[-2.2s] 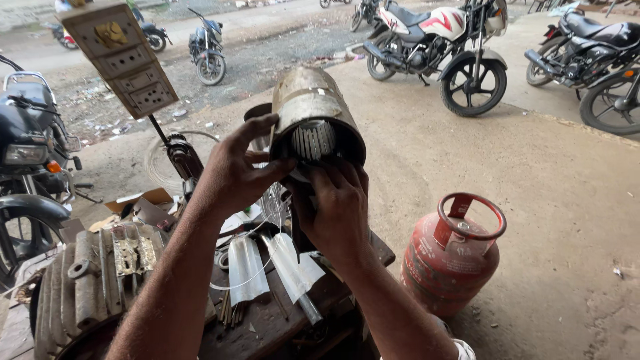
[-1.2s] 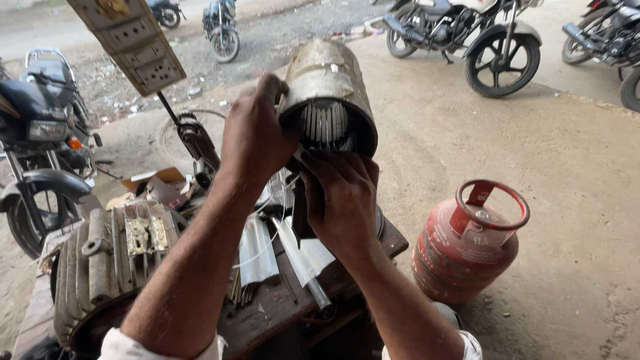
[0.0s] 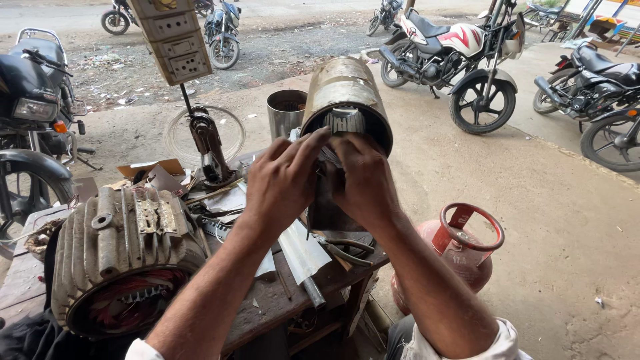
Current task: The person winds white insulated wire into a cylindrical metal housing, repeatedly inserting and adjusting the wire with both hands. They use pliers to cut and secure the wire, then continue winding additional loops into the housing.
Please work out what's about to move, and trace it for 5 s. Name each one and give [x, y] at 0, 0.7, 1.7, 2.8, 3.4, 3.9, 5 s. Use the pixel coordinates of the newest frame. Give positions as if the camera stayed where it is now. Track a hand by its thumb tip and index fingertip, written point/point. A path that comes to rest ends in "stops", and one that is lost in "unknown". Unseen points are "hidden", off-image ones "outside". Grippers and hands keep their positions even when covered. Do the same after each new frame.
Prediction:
white insulated wire winding: [328, 155] [336, 163] [334, 159] [335, 158] [344, 163] [342, 167] [349, 165]
left hand: [313, 166]/[322, 130] [320, 164]/[326, 133] [246, 231]/[234, 220] [318, 242]/[323, 196] [335, 168]/[339, 145] [322, 171]/[332, 151] [329, 164]/[349, 132]
right hand: [333, 170]/[331, 137] [334, 166]/[334, 141] [353, 180]/[353, 140] [363, 180]/[355, 158] [355, 180]/[354, 165] [357, 180]/[354, 164] [355, 178]/[357, 159]

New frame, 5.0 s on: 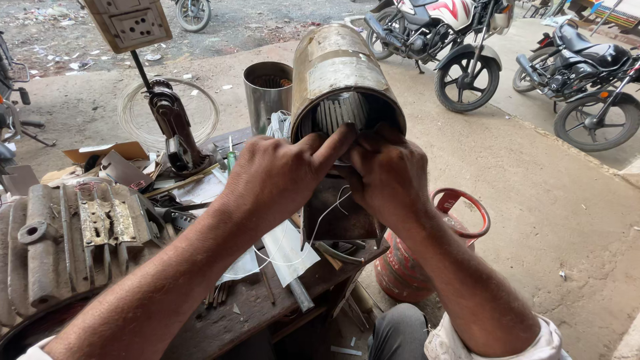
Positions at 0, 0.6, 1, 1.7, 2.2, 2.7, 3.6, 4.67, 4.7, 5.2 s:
rusty metal swivel stand: [335, 212] [335, 212] [335, 212] [335, 212] [335, 212] [335, 212] [351, 205] [343, 208] stops
white insulated wire winding: [342, 160] [338, 159] [333, 159] [330, 159] [321, 157] [322, 156] [344, 151] [344, 151] [344, 151] [350, 148]
left hand: [318, 158]/[343, 121] [321, 144]/[253, 77] [318, 153]/[286, 81] [320, 152]/[287, 86] [299, 148]/[290, 84] [310, 141]/[284, 80] [276, 135]/[249, 92] [402, 277]/[393, 220] [404, 274]/[395, 217] [361, 233]/[347, 167]
right hand: [348, 173]/[351, 151] [383, 179]/[378, 162] [372, 201]/[357, 188] [357, 168]/[348, 159] [352, 177]/[344, 166] [351, 175]/[346, 174] [382, 210]/[395, 183] [413, 160]/[429, 139] [403, 155]/[420, 133] [372, 131]/[376, 126]

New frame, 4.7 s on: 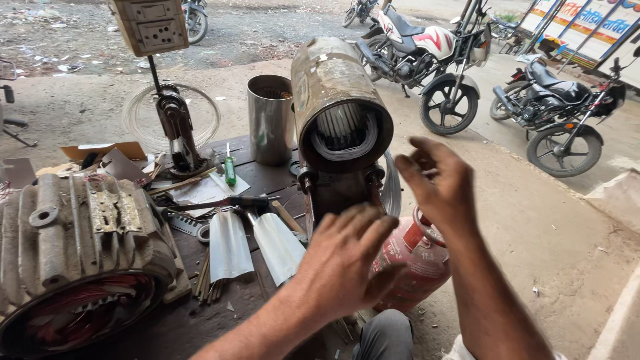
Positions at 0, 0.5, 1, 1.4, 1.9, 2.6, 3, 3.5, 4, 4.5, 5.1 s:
cylindrical metal motor housing: [340, 102] [340, 102] [341, 97] [337, 97] [337, 91] [338, 96] [335, 100] [336, 99] [338, 126] [338, 126] [333, 102]
rusty metal swivel stand: [340, 195] [340, 195] [340, 195] [340, 195] [340, 195] [340, 195] [340, 195] [340, 195] [340, 195] [340, 195] [323, 193]
left hand: [397, 266]/[390, 214] [359, 229]/[349, 168] [365, 212]/[350, 178] [337, 184]/[342, 164] [337, 184]/[341, 174] [352, 235]/[334, 184] [340, 248]/[324, 201] [344, 249]/[332, 194] [312, 236]/[303, 205] [297, 275]/[267, 230] [288, 214]/[268, 166]
right hand: [397, 161]/[411, 144] [369, 140]/[373, 136] [367, 147]/[385, 142] [368, 166]/[362, 152] [358, 173]/[357, 169] [349, 175]/[354, 169] [368, 136]/[391, 115] [375, 135]/[383, 124] [421, 184]/[434, 168] [359, 292]/[358, 287] [361, 305]/[362, 297]

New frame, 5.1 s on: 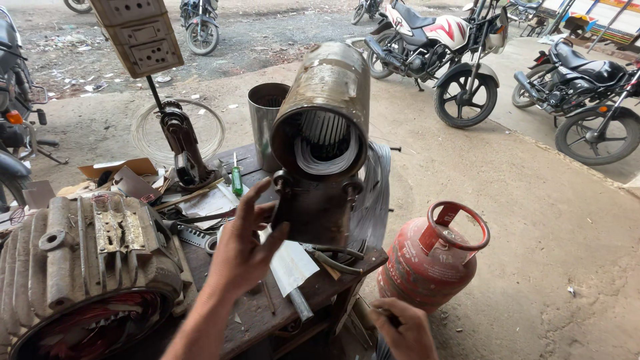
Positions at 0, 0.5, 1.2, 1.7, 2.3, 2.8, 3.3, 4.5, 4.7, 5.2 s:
cylindrical metal motor housing: [324, 110] [329, 109] [333, 109] [327, 110] [333, 116] [334, 112] [328, 112] [313, 117] [309, 120] [313, 115]
rusty metal swivel stand: [315, 208] [305, 189] [302, 186] [303, 183] [304, 187] [317, 172] [340, 181] [324, 177] [320, 179] [320, 174]
white insulated wire winding: [326, 164] [326, 164] [326, 164] [284, 143] [296, 150] [338, 145] [382, 139] [382, 146] [385, 155] [394, 134]
left hand: [287, 227]/[264, 178] [239, 192]/[231, 170] [235, 175]/[209, 143] [280, 139]/[276, 122] [284, 155]/[286, 132] [277, 113]/[276, 97] [291, 23]/[287, 34] [272, 110]/[279, 112] [283, 106]/[290, 107] [288, 111]/[294, 104]
right hand: [373, 314]/[373, 306] [418, 264]/[417, 255] [369, 71]/[412, 36] [365, 12]/[384, 46] [388, 42]/[389, 64] [395, 75]/[398, 78] [409, 133]/[409, 136] [388, 152]/[387, 142] [390, 156]/[390, 142] [392, 146]/[392, 131]

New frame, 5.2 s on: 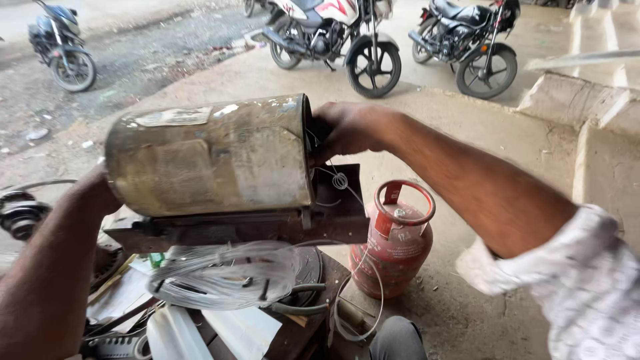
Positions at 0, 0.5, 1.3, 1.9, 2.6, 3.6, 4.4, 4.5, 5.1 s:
cylindrical metal motor housing: [210, 157] [215, 158] [215, 150] [204, 151] [212, 153] [215, 151] [213, 157] [216, 159] [233, 157]
rusty metal swivel stand: [240, 226] [244, 228] [247, 219] [241, 217] [249, 228] [251, 224] [234, 240] [237, 243] [284, 237]
white insulated wire winding: [311, 145] [310, 143] [309, 140] [290, 135] [295, 154] [302, 155] [297, 172] [297, 174] [291, 195]
left hand: [180, 157]/[186, 145] [178, 146]/[188, 144] [176, 171]/[168, 151] [163, 165]/[162, 152] [150, 154]/[147, 148] [175, 159]/[166, 148] [198, 181]/[210, 184] [188, 173]/[200, 175] [119, 158]/[80, 151]
right hand: [312, 164]/[307, 146] [298, 133]/[294, 127] [289, 130]/[295, 104] [284, 147]/[278, 113] [323, 183]/[300, 176] [312, 168]/[333, 138] [320, 166]/[317, 152] [317, 154]/[321, 149] [294, 201]/[308, 169]

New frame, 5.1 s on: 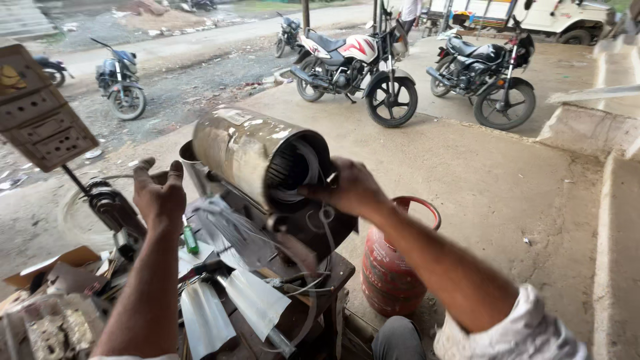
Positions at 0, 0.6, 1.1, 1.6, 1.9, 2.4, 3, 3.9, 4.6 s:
cylindrical metal motor housing: [260, 158] [255, 159] [246, 135] [260, 165] [266, 161] [270, 160] [266, 164] [265, 170] [264, 162]
rusty metal swivel stand: [295, 222] [272, 250] [275, 251] [282, 251] [287, 250] [298, 246] [302, 249] [304, 253] [301, 239]
white insulated wire winding: [300, 182] [273, 169] stops
left hand: [180, 155]/[154, 150] [232, 202]/[198, 161] [273, 181]/[281, 163] [256, 211]/[211, 123] [264, 200]/[233, 137] [268, 188]/[270, 130] [201, 117]/[201, 116] [203, 118]/[234, 141] [205, 152]/[178, 135]
right hand: [304, 192]/[317, 171] [287, 231]/[310, 185] [294, 261]/[326, 207] [305, 255]/[307, 220] [307, 254]/[310, 218] [326, 246]/[317, 217] [329, 244]/[321, 214] [331, 244]/[321, 215] [329, 236]/[323, 219]

